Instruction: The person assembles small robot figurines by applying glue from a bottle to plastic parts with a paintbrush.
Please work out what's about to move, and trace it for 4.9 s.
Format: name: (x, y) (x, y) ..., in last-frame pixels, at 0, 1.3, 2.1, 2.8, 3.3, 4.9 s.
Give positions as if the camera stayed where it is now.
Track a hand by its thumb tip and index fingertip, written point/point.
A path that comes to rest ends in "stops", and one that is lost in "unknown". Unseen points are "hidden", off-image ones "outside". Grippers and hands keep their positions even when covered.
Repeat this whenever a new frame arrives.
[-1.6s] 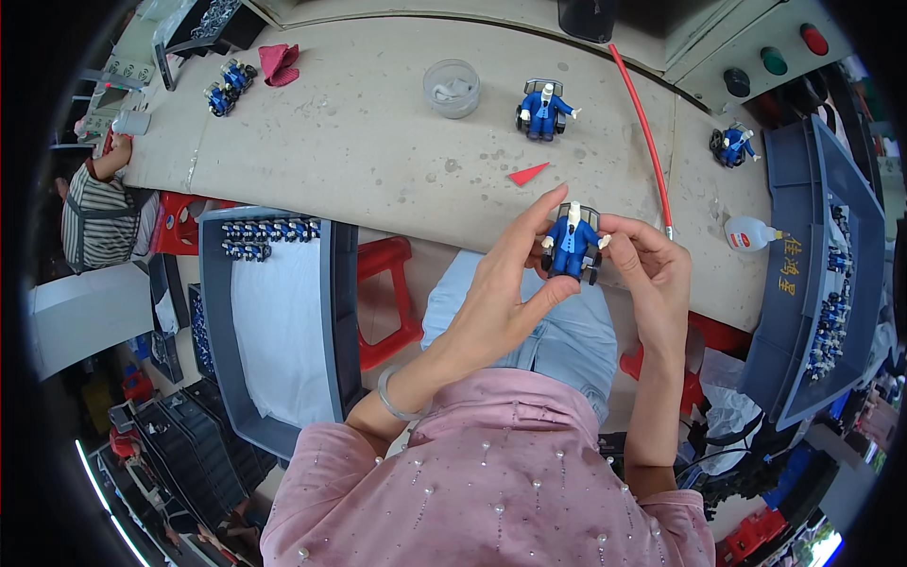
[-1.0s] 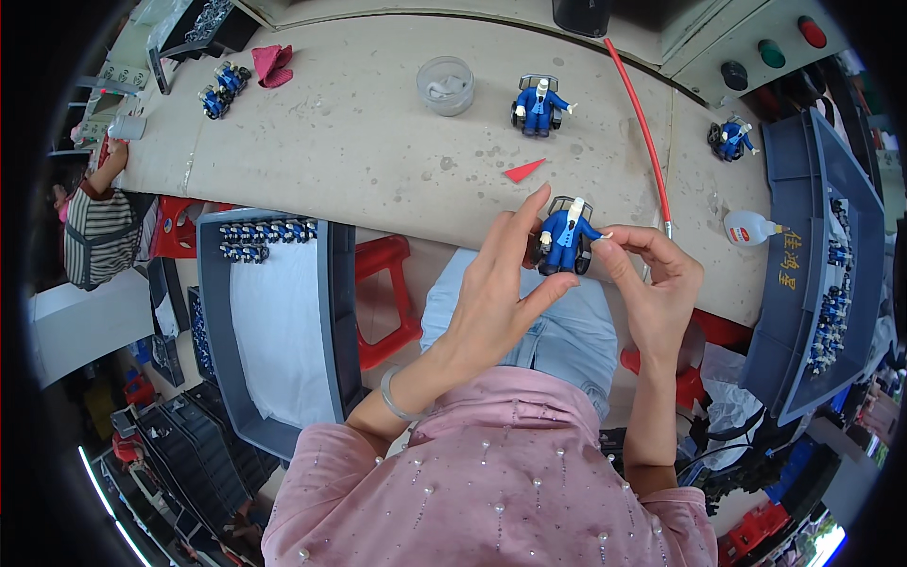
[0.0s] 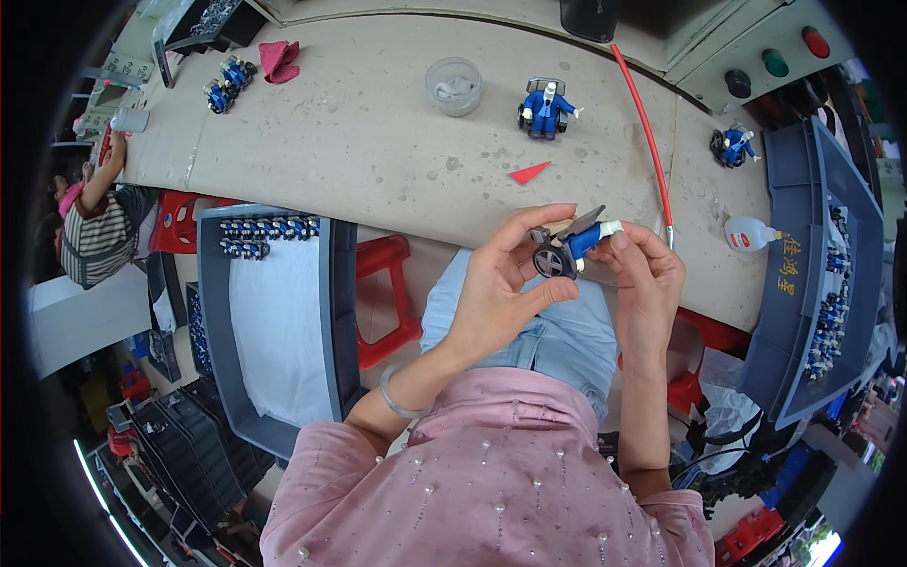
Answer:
blue-suited wheelchair figurine: (572, 244) (561, 237) (577, 248) (563, 237) (563, 242) (499, 276)
left hand: (584, 297)/(568, 209) (573, 285)/(551, 213) (549, 253)/(554, 218) (573, 287)/(533, 197) (574, 297)/(537, 203) (507, 315)/(477, 241)
right hand: (617, 236)/(608, 224) (610, 246)/(619, 216) (595, 225)/(594, 197) (599, 238)/(591, 210) (601, 238)/(592, 210) (516, 264)/(532, 234)

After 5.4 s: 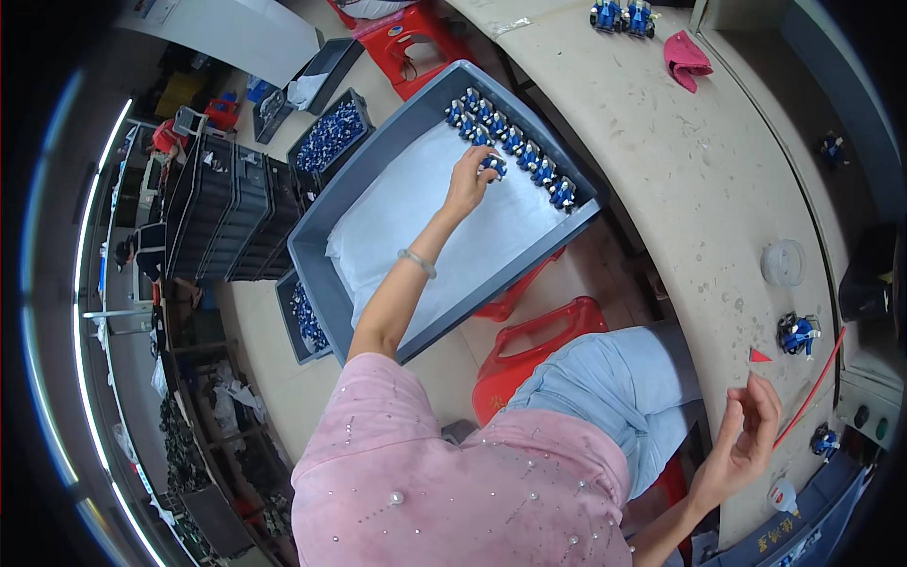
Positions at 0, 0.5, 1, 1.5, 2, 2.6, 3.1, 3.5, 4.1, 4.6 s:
blue-suited wheelchair figurine: (492, 167) (495, 156) hidden hidden hidden hidden hidden (528, 179) stops
blue-suited wheelchair figurine: hidden hidden hidden hidden hidden hidden outside (759, 548) (771, 454) (753, 429)
left hand: (491, 172)/(496, 155) (489, 158)/(497, 148) (452, 130)/(456, 100) (646, 207)/(657, 179) (669, 498)/(672, 515) (667, 526)/(660, 539) (721, 547)/(719, 551) (772, 548)/(770, 542) (773, 451)/(782, 432) (728, 457)/(777, 401)
right hand: (737, 405)/(754, 381) (755, 525)/(772, 508) unknown

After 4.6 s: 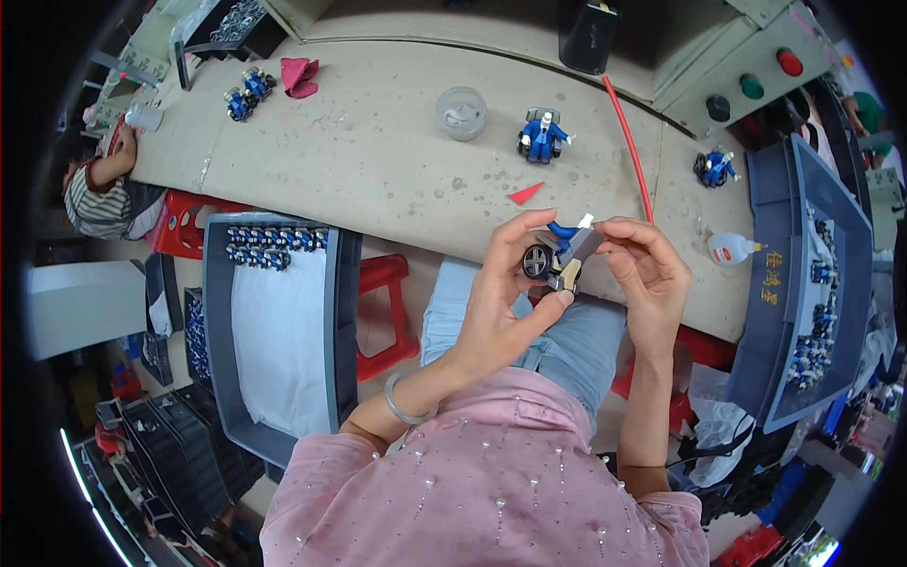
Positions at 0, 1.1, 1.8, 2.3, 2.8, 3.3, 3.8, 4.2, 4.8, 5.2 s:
blue-suited wheelchair figurine: (561, 254) (558, 279) (573, 306) (581, 296) (572, 286) (566, 295) (566, 301) (564, 277) stops
left hand: (567, 297)/(549, 211) (550, 317)/(546, 245) (530, 289)/(583, 291) (566, 311)/(568, 261) (545, 279)/(570, 270) (534, 274)/(584, 293) (542, 281)/(592, 301) (537, 286)/(561, 263) (577, 324)/(555, 251) (573, 321)/(554, 258)
right hand: (607, 253)/(607, 228) (592, 288)/(603, 271) (599, 287)/(585, 258) (590, 288)/(592, 257) (606, 292)/(600, 260) (602, 295)/(600, 268) (601, 291)/(597, 277) (596, 309)/(608, 277) (577, 315)/(592, 275) (599, 300)/(604, 268)

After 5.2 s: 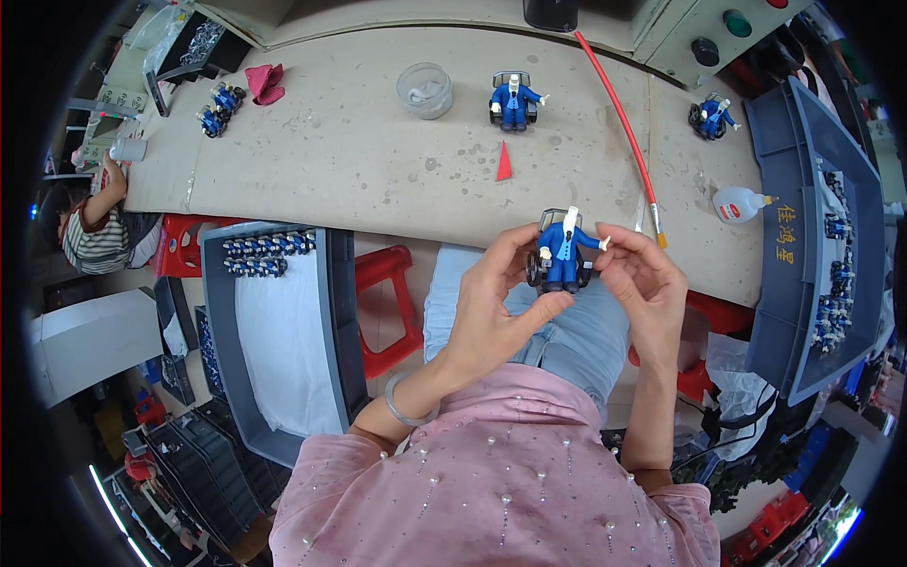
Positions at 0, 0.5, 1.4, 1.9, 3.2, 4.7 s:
blue-suited wheelchair figurine: (563, 251) (561, 248) (549, 237) (552, 229) (563, 254) (561, 241)
red-handled paintbrush: (631, 135) (631, 135) (713, 254) (718, 268) (640, 258) (645, 248)
left hand: (571, 299)/(544, 231) (569, 299)/(550, 230) (554, 279)/(533, 216) (556, 275)/(538, 218) (564, 294)/(557, 226) (560, 286)/(533, 200)
right hand: (598, 274)/(601, 236) (624, 227)/(624, 204) (640, 243)/(668, 236) (649, 252)/(673, 243) (574, 235)/(584, 208) (591, 257)/(627, 225)

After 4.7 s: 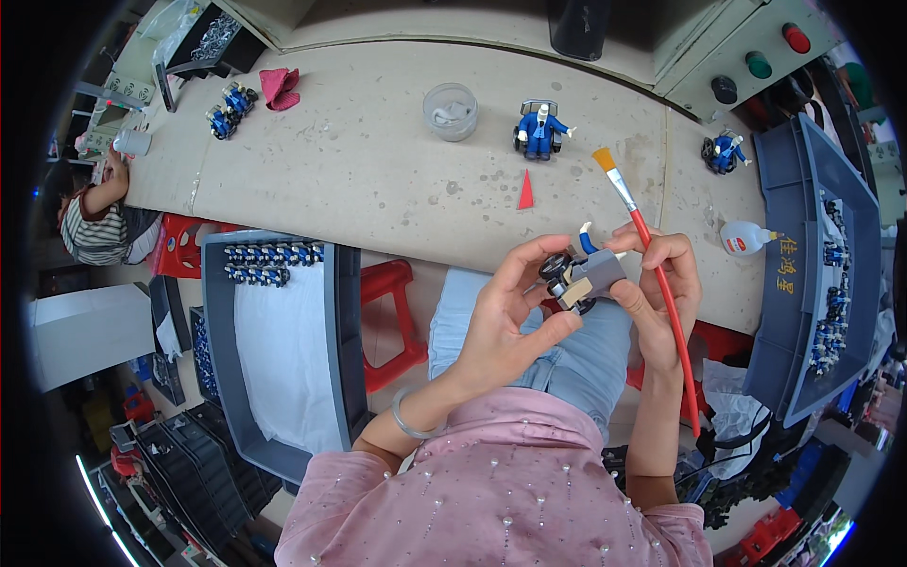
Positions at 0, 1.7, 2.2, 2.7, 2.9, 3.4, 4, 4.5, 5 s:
blue-suited wheelchair figurine: (582, 275) (520, 278) (310, 274) hidden hidden hidden hidden (295, 275) (295, 275)
blue-suited wheelchair figurine: hidden hidden hidden hidden hidden (835, 289) (879, 280) (556, 263) (531, 236)
red-handled paintbrush: (666, 288) (673, 303) (803, 373) (857, 411) (869, 420) (838, 285) (892, 356) (725, 282) (657, 319)
left hand: (579, 317)/(557, 233) (488, 342)/(498, 270) (311, 281)/(291, 273) (306, 281)/(281, 279) (300, 289)/(280, 287) (271, 280)/(251, 283) (405, 284)/(389, 242) (562, 299)/(560, 240) (545, 271)/(531, 246)
right hand: (611, 292)/(646, 262) (632, 282)/(655, 273) unknown

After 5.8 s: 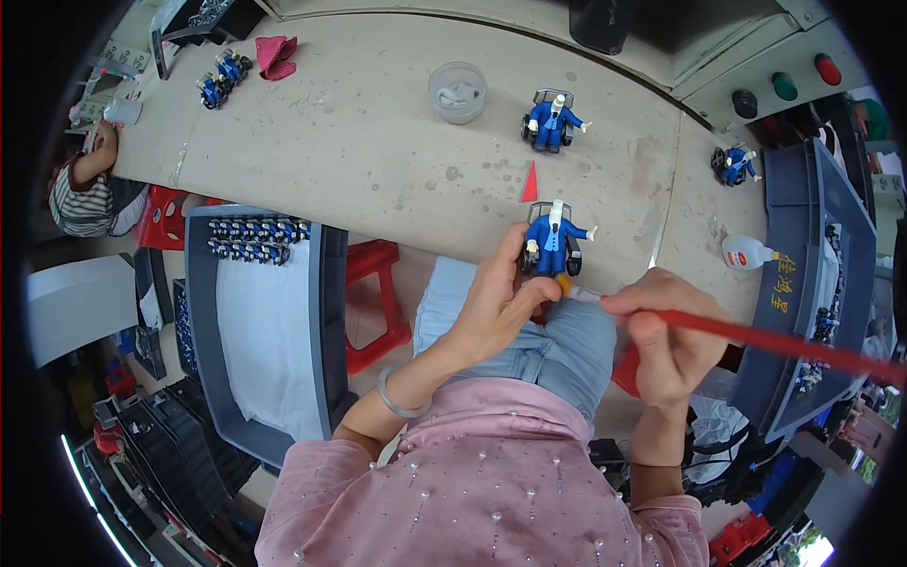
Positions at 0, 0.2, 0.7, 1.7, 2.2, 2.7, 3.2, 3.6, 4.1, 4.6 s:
blue-suited wheelchair figurine: (553, 240) (561, 251) (567, 258) (571, 285) (554, 282) (561, 282) (560, 283) (558, 284) (558, 308) (574, 288)
red-handled paintbrush: (730, 330) (744, 332) (760, 303) (772, 268) (700, 299) (654, 307) (652, 305) (649, 306) (635, 307) (661, 302)
left hand: (568, 284)/(551, 240) (578, 296)/(552, 245) (585, 309)/(566, 234) (577, 329)/(583, 259) (549, 297)/(578, 260) (552, 294)/(576, 249) (560, 304)/(570, 254) (553, 306)/(566, 261) (533, 299)/(569, 266) (545, 272)/(585, 270)
right hand: (615, 319)/(623, 297) (642, 273)/(644, 252) (680, 269)/(662, 263) (718, 244)/(702, 245) (676, 273)/(667, 252) (600, 296)/(607, 271) (600, 286)/(605, 267) (600, 283)/(600, 268) (582, 297)/(584, 271) (608, 270)/(614, 247)

